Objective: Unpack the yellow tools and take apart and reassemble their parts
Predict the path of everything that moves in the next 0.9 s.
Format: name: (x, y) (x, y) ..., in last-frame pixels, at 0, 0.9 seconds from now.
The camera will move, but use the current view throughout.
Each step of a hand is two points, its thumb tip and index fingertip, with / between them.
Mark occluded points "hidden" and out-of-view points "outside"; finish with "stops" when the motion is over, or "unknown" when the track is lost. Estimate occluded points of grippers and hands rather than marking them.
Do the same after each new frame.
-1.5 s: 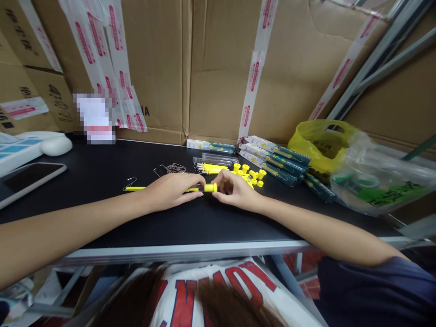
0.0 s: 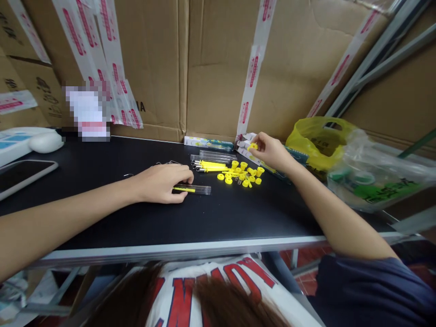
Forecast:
left hand: (184, 193)/(187, 187) (194, 192)/(195, 189)
right hand: (248, 151)/(252, 147) (225, 173)/(228, 171)

